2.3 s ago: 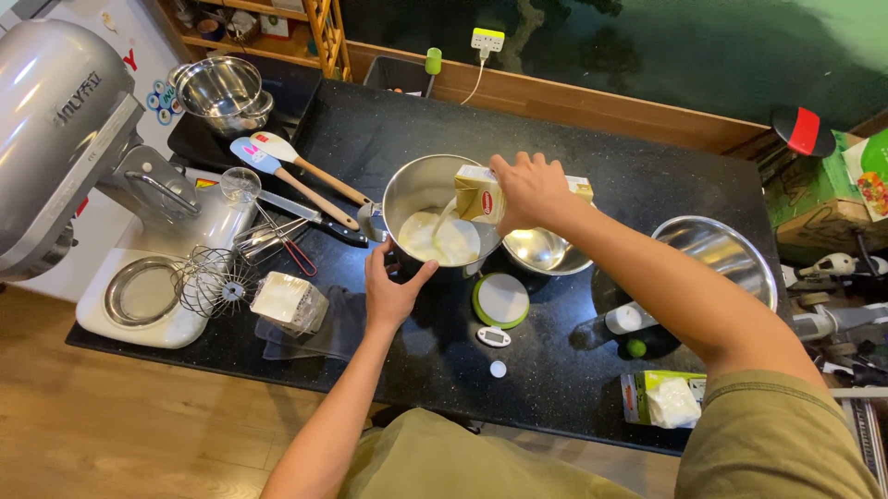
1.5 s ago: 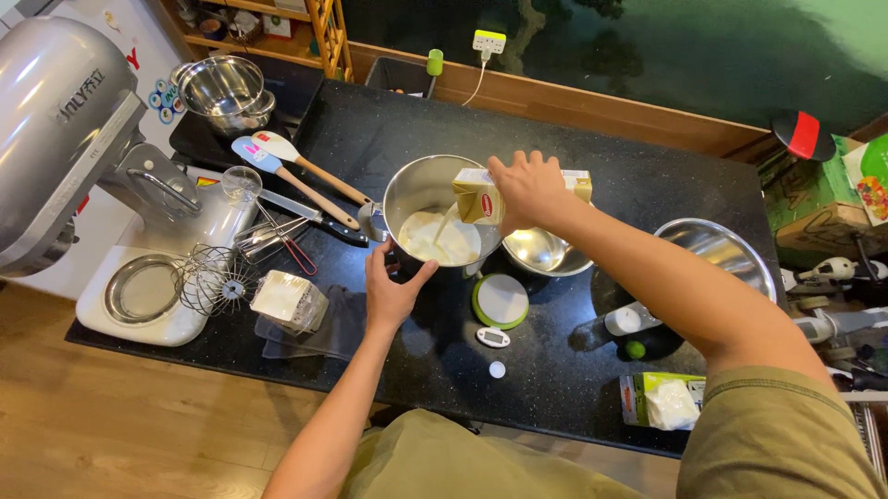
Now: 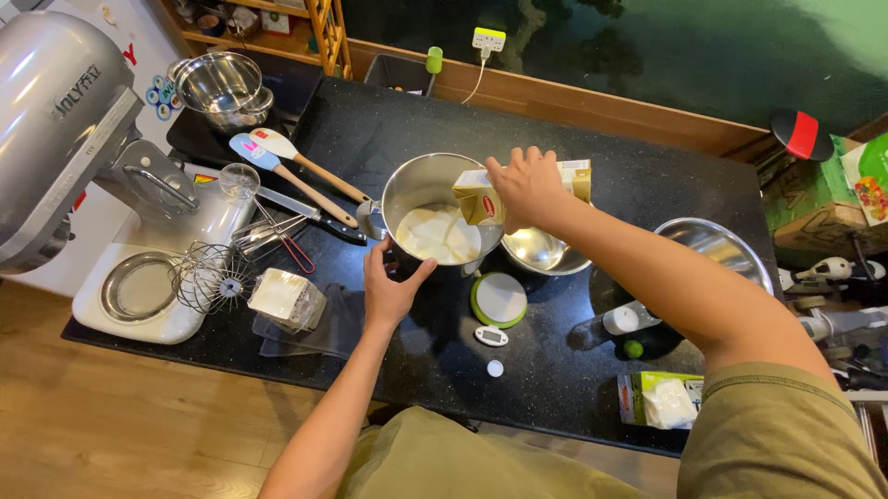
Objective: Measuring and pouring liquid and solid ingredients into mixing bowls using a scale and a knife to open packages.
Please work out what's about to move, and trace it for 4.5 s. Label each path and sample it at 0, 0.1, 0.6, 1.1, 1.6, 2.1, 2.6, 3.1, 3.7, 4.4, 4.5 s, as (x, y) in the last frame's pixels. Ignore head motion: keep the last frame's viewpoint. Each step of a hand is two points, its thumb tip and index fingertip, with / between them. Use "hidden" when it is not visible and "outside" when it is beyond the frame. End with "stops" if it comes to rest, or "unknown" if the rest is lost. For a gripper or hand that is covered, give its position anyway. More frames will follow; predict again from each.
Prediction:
open gold cream carton: (519, 193) (519, 192) (504, 190) (507, 166) (517, 175) (582, 200) (600, 248) (590, 336) (606, 365) (607, 363) (606, 348)
large steel mixer bowl with handle: (440, 211) (440, 210) (441, 210) (438, 210) (438, 206) (438, 186) (431, 156) stops
small steel mixing bowl: (545, 245) (545, 245) (545, 245) (545, 245) (545, 245) (545, 245) (545, 245) (557, 218) (558, 236) (534, 274) (529, 284)
left hand: (432, 263)/(390, 238) (432, 263)/(390, 238) (430, 263)/(394, 256) (425, 259)/(431, 264) (425, 253)/(430, 258) (425, 226)/(405, 235) (424, 191)/(406, 209) (512, 247)/(505, 249) (499, 260)/(492, 258) (460, 307)/(460, 295) (456, 313)/(458, 303)
right hand: (514, 232)/(499, 171) (512, 232)/(497, 171) (500, 222)/(495, 159) (488, 196)/(501, 129) (500, 209)/(507, 143) (554, 218)/(600, 166) (566, 268)/(618, 226) (553, 355)/(611, 329) (568, 375)/(630, 366) (572, 369)/(614, 359) (572, 354)/(616, 347)

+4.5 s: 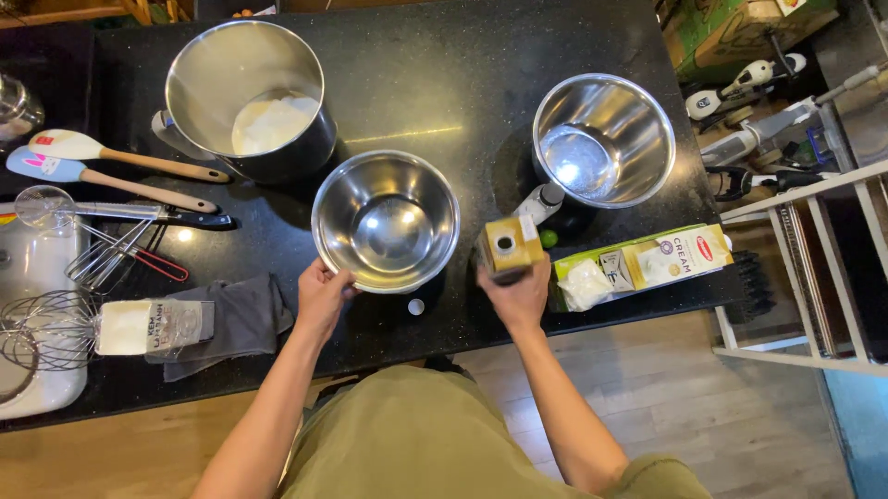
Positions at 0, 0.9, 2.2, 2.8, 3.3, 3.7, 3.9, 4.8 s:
open gold cream carton: (511, 249) (484, 119) stops
capped gold cream carton: (673, 256) (673, 256) (673, 256) (673, 256) (703, 250) (763, 253) (692, 273) (565, 278)
left hand: (351, 270)/(350, 258) (354, 273)/(349, 276) (379, 241)/(372, 246) (601, 312)/(592, 244) (611, 310)/(566, 260) (602, 314)/(588, 257) (562, 305)/(576, 280) (455, 318)/(452, 306)
right hand: (481, 268)/(521, 245) (477, 163)/(503, 143) (476, 273)/(492, 256) (650, 267)/(698, 287) (692, 223)/(765, 247) (732, 260)/(842, 267) (656, 297)/(770, 277) (543, 294)/(599, 281)

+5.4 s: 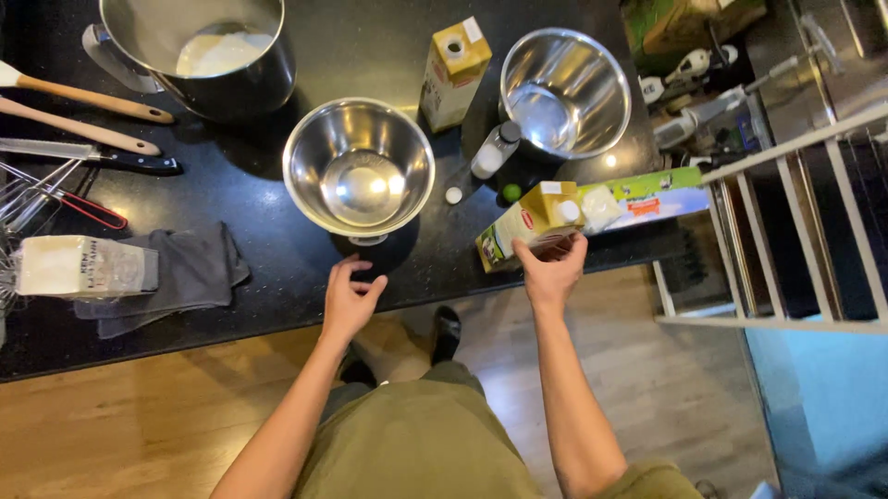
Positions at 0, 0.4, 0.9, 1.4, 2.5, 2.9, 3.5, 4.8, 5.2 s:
capped gold cream carton: (531, 223) (687, 129) (652, 120) (633, 115) stops
long knife with black handle: (67, 151) (67, 151) (67, 151) (67, 151) outside (12, 178) (104, 195) (123, 237) outside
white and blue topping base carton: (86, 266) (86, 266) (86, 266) (86, 266) (86, 266) (69, 276) (50, 266) stops
clear plastic wrap: (51, 266) (51, 266) (51, 266) (51, 266) (51, 266) (51, 266) (51, 266) (51, 294) outside
left hand: (383, 279)/(366, 266) (458, 266)/(449, 257) (414, 295)/(403, 288) (365, 449)/(384, 449) (57, 304)/outside (94, 298)/outside (106, 300)/(120, 292) (77, 332)/(84, 332) (11, 332)/(16, 333)
right hand: (516, 240)/(559, 225) (657, 144)/(725, 140) (620, 137)/(680, 127) (549, 150)/(573, 131) (122, 174)/(103, 153) (125, 188)/(126, 163) (203, 218)/(215, 208) (117, 299)/(134, 313) outside/(1, 328)

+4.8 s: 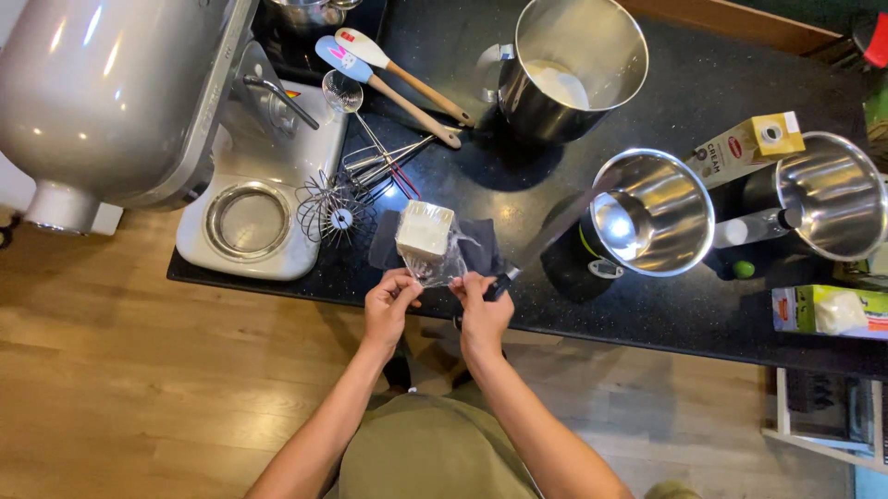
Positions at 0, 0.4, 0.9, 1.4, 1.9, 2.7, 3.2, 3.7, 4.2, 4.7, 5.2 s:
long knife with black handle: (547, 238) (592, 202) (556, 68) (564, 23) (534, 23) (436, 68) (433, 98) (515, 164) (506, 234) (487, 261) (514, 229)
clear plastic wrap: (431, 254) (428, 240) (414, 212) (432, 175) (456, 162) (462, 182) (464, 193) (469, 185) stops
left hand: (415, 286)/(419, 287) (406, 273)/(408, 275) (396, 228)/(388, 225) (402, 179)/(399, 174) (433, 130)/(433, 134) (438, 157)/(437, 148) (445, 184)/(452, 188) (405, 155)/(420, 152) (444, 260)/(411, 197) (450, 250)/(410, 209) (442, 262)/(423, 208)
right hand: (472, 274)/(479, 289) (460, 258)/(476, 280) (443, 174)/(471, 187) (470, 118)/(495, 132) (488, 108)/(501, 124) (445, 141)/(457, 139) (461, 157)/(472, 144) (519, 239)/(520, 252) (549, 284)/(558, 291) (542, 302)/(565, 314) (560, 287)/(573, 312)

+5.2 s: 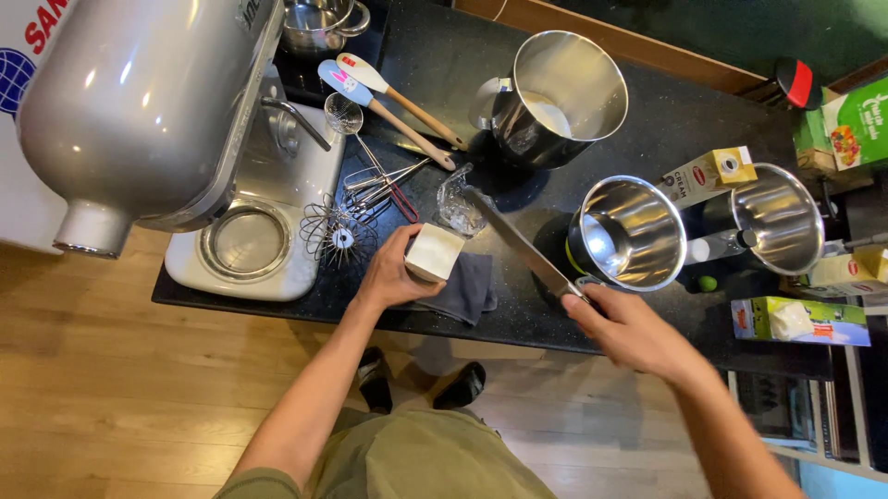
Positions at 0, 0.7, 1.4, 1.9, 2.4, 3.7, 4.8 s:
long knife with black handle: (529, 251) (468, 230) (520, 252) (497, 291) (508, 310) (444, 304) (437, 298)
white and blue topping base carton: (434, 254) (411, 239) (421, 272) (422, 272) (423, 271) (436, 282) (437, 284)
left hand: (442, 280)/(424, 226) (438, 265)/(410, 218) (432, 299)/(426, 244) (435, 296)/(432, 241) (434, 297)/(441, 242) (425, 309)/(416, 267) (416, 301)/(418, 271)
right hand: (565, 304)/(575, 328) (457, 286)/(473, 273) (497, 303)/(509, 302) (491, 350)/(502, 352) (507, 359)/(517, 364) (450, 347)/(457, 361) (441, 332)/(455, 347)

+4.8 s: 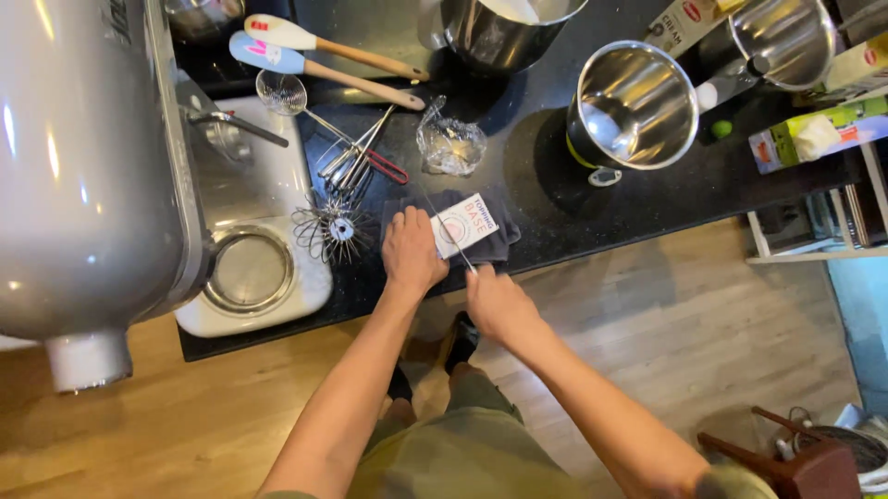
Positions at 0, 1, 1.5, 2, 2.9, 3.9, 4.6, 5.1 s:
long knife with black handle: (455, 244) (439, 231) (455, 248) (445, 247) (442, 260) (443, 249) (477, 284) (519, 225)
left hand: (434, 253)/(425, 223) (435, 255)/(423, 222) (439, 190)/(404, 158) (437, 156)/(407, 138) (440, 162)/(412, 132) (431, 281)/(420, 241) (435, 274)/(405, 223) (434, 272)/(405, 224)
right hand: (471, 276)/(490, 284) (458, 266)/(477, 270) (474, 280)/(483, 286) (468, 283)/(482, 293) (455, 297)/(472, 305) (465, 285)/(477, 293) (504, 336)/(517, 339) (464, 275)/(473, 281)

